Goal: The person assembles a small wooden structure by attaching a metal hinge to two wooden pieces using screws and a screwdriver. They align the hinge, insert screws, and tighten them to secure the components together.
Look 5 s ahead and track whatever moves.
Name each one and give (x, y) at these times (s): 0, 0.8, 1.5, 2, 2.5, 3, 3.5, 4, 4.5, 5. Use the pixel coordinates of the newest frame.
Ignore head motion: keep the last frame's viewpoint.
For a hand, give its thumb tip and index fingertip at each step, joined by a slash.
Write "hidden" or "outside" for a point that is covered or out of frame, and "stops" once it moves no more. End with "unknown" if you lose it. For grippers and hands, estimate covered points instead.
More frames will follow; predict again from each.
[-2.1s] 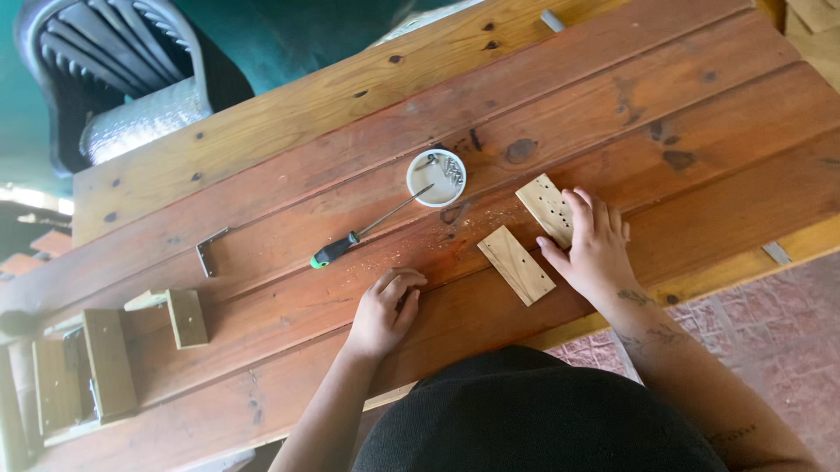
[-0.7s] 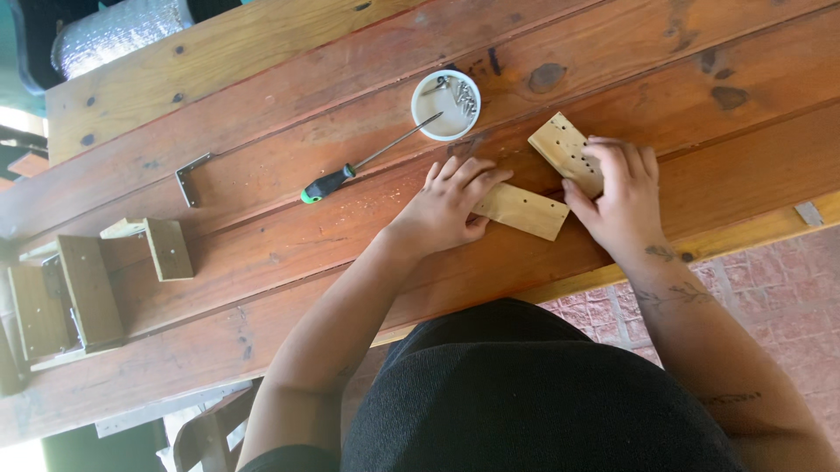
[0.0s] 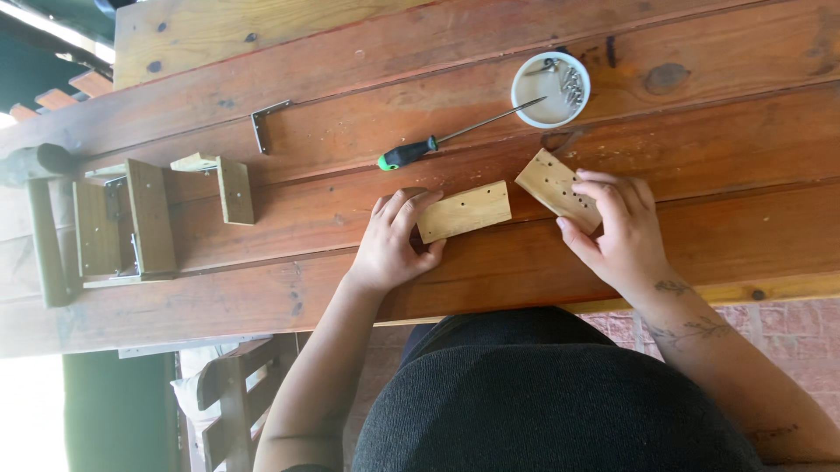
wooden piece with a few holes: (463, 212) (444, 231) (436, 218) (425, 222) (389, 233) (373, 236) (386, 240) (405, 223) (412, 228) (435, 232)
wooden piece with many holes: (560, 190) (516, 194) (523, 197) stops
metal L-shaped bracket: (260, 117) (260, 117) (260, 117) (260, 117) (260, 117) (263, 113) (332, 134) (441, 201) (430, 217) (436, 214)
left hand: (439, 244)/(438, 198) (431, 271)/(410, 226) (412, 245)/(394, 204) (402, 251)/(383, 205) (362, 261)/(348, 220) (346, 262)/(333, 226) (353, 266)/(345, 231) (370, 249)/(363, 209) (391, 248)/(382, 202) (418, 226)/(416, 208)
right hand: (561, 218)/(572, 190) (517, 217)/(524, 181) (542, 219)/(527, 183) (536, 211)/(531, 186) (392, 162)/(383, 153) (286, 103)/(278, 95) (343, 112)/(350, 115) (457, 185)/(464, 189) (441, 211)/(452, 206) (444, 214)/(441, 197)

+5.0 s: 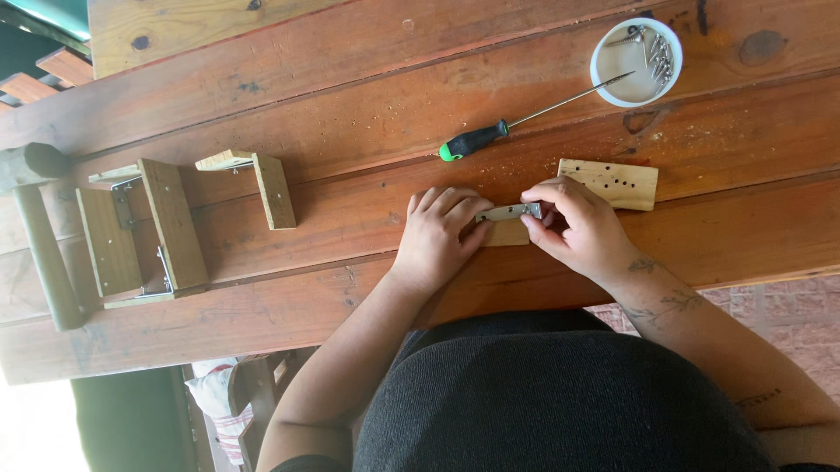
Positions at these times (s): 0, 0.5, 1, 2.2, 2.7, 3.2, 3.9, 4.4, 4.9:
metal L-shaped bracket: (513, 211) (512, 213) (511, 213) (513, 211) (506, 215) (501, 210) (512, 210) (501, 214) (495, 214)
small metal screw: hidden hidden hidden hidden hidden hidden (612, 81) (511, 210) (509, 212)
right hand: (526, 212)/(525, 194) (525, 215)/(521, 199) (526, 216)/(521, 197) (684, 80)/(683, 62) (651, 70)/(667, 60) (652, 64)/(656, 75) (617, 102)/(624, 90) (524, 207)/(519, 211) (520, 207)/(521, 216)

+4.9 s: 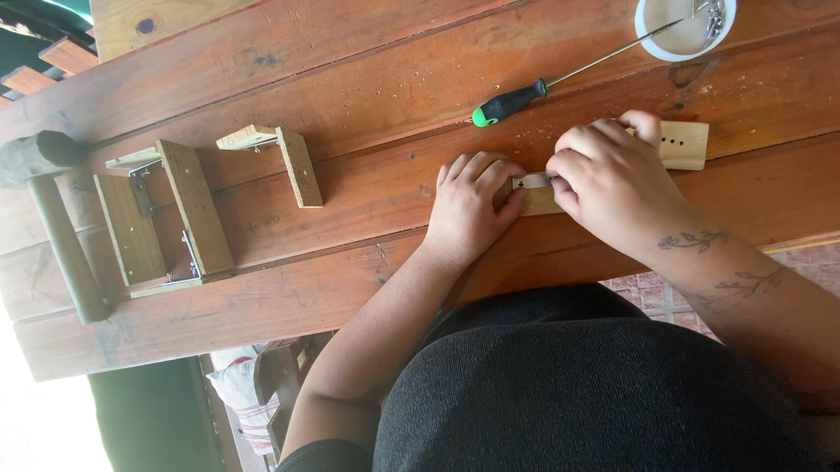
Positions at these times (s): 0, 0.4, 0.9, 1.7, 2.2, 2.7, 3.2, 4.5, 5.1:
metal L-shaped bracket: (535, 181) (535, 181) (534, 181) (559, 179) (545, 180) (542, 180) (549, 176) hidden hidden
left hand: (521, 191)/(520, 178) (522, 190)/(519, 178) (521, 190)/(518, 179) (523, 192)/(521, 179) (520, 187)/(520, 176) (522, 187)/(521, 175) (525, 187)/(524, 174) (512, 193)/(504, 176) (512, 193)/(501, 180)
right hand: (563, 171)/(565, 181) (563, 160)/(561, 176) (558, 161)/(560, 178) (733, 36)/(735, 25) (714, 17)/(727, 3) (705, 20)/(712, 21) (707, 33)/(716, 10) (530, 180)/(533, 187) (531, 180)/(530, 183)

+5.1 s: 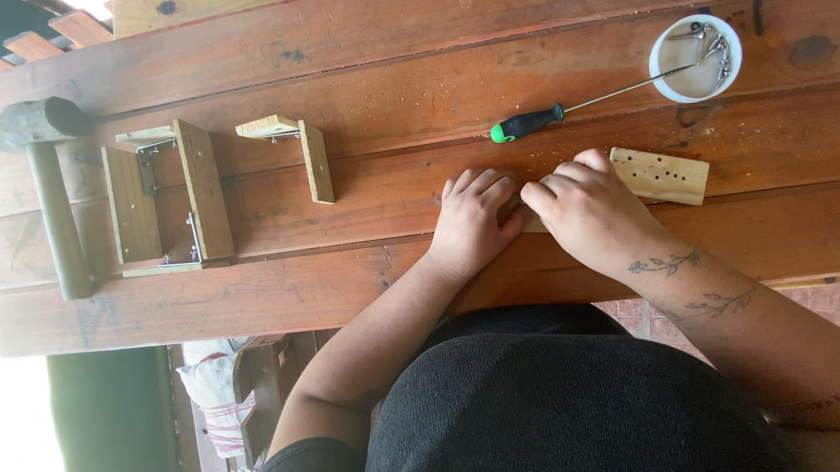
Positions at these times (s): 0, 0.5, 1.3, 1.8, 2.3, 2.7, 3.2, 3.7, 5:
wooden piece with a few holes: (533, 224) (534, 224) (535, 224) (541, 217) (547, 216) (553, 215) stops
metal L-shaped bracket: hidden hidden (537, 202) (567, 198) (567, 197) (575, 196) stops
screwdriver with green and black handle: (558, 113) (558, 113) (558, 113) (552, 116) (741, 77) (731, 163) (694, 162) (744, 124) (645, 197)
left hand: (521, 210)/(513, 197) (521, 211)/(513, 196) (525, 210)/(522, 194) (525, 205)/(527, 195) (559, 213)/(552, 183) (565, 204)/(559, 189) (567, 200)/(567, 190) stops
right hand: (541, 199)/(540, 202) (539, 196)/(543, 204) (540, 199)/(547, 194) (547, 126)/(529, 109) (739, 84)/(774, 42) (761, 163)/outside (709, 161)/(793, 116) (796, 103)/outside (637, 193)/(721, 150)

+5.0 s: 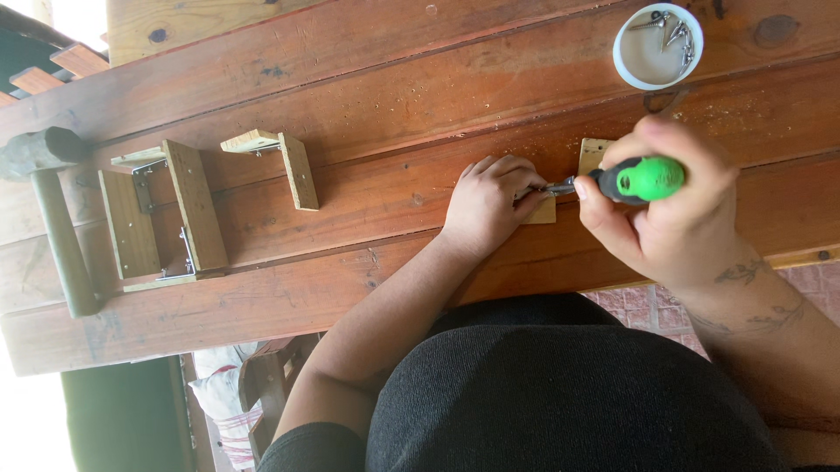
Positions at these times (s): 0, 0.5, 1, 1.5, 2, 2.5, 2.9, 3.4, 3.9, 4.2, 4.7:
screwdriver with green and black handle: (593, 184) (594, 171) (601, 178) (587, 170) (607, 168) (593, 167) (611, 161) (595, 165) (586, 188) (627, 155) (604, 163)
right hand: (586, 181)/(651, 134) (571, 182)/(657, 124) (593, 184)/(636, 152) (610, 174)/(595, 120) (581, 170)/(625, 122) (609, 173)/(600, 119) (569, 172)/(622, 126) (597, 180)/(581, 120) (541, 184)/(559, 160) (575, 161)/(608, 146) (608, 156)/(625, 113)

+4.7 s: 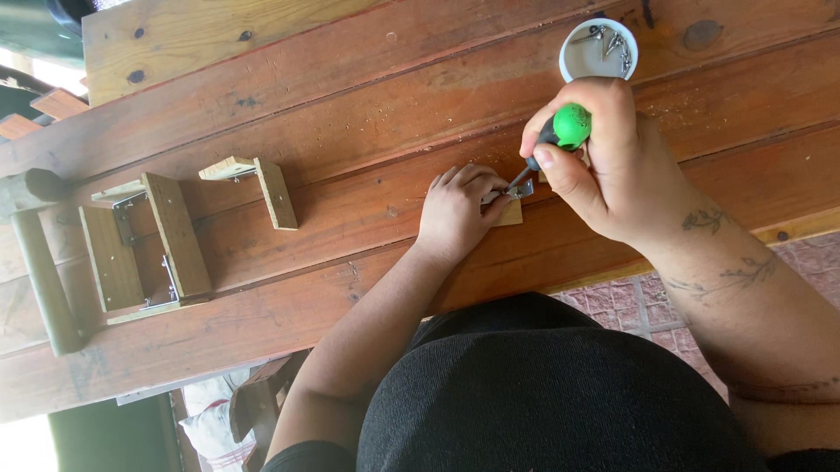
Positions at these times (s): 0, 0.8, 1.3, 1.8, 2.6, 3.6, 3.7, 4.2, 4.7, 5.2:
metal L-shaped bracket: (517, 191) (517, 191) (516, 191) (510, 193) (500, 196) (488, 196) (482, 198) (500, 194) (484, 197) (496, 196)
screwdriver with green and black handle: (539, 157) (558, 185) (572, 167) (556, 166) (521, 188) (503, 183) (501, 180) (498, 174) (500, 172) (500, 186)
left hand: (509, 196)/(504, 189) (506, 196)/(503, 190) (507, 197)/(504, 190) (479, 202)/(480, 196) (479, 202)/(478, 196) (481, 204)/(479, 197) (481, 204)/(479, 197) (479, 205)/(479, 186) (478, 203)/(482, 191) (479, 204)/(479, 196)
right hand: (543, 151)/(553, 112) (557, 186)/(585, 171) (546, 147)/(602, 165) (537, 176)/(573, 122) (527, 196)/(531, 155) (491, 199)/(500, 134) (476, 202)/(492, 142) (510, 175)/(511, 127) (471, 179)/(477, 153) (506, 198)/(492, 179)

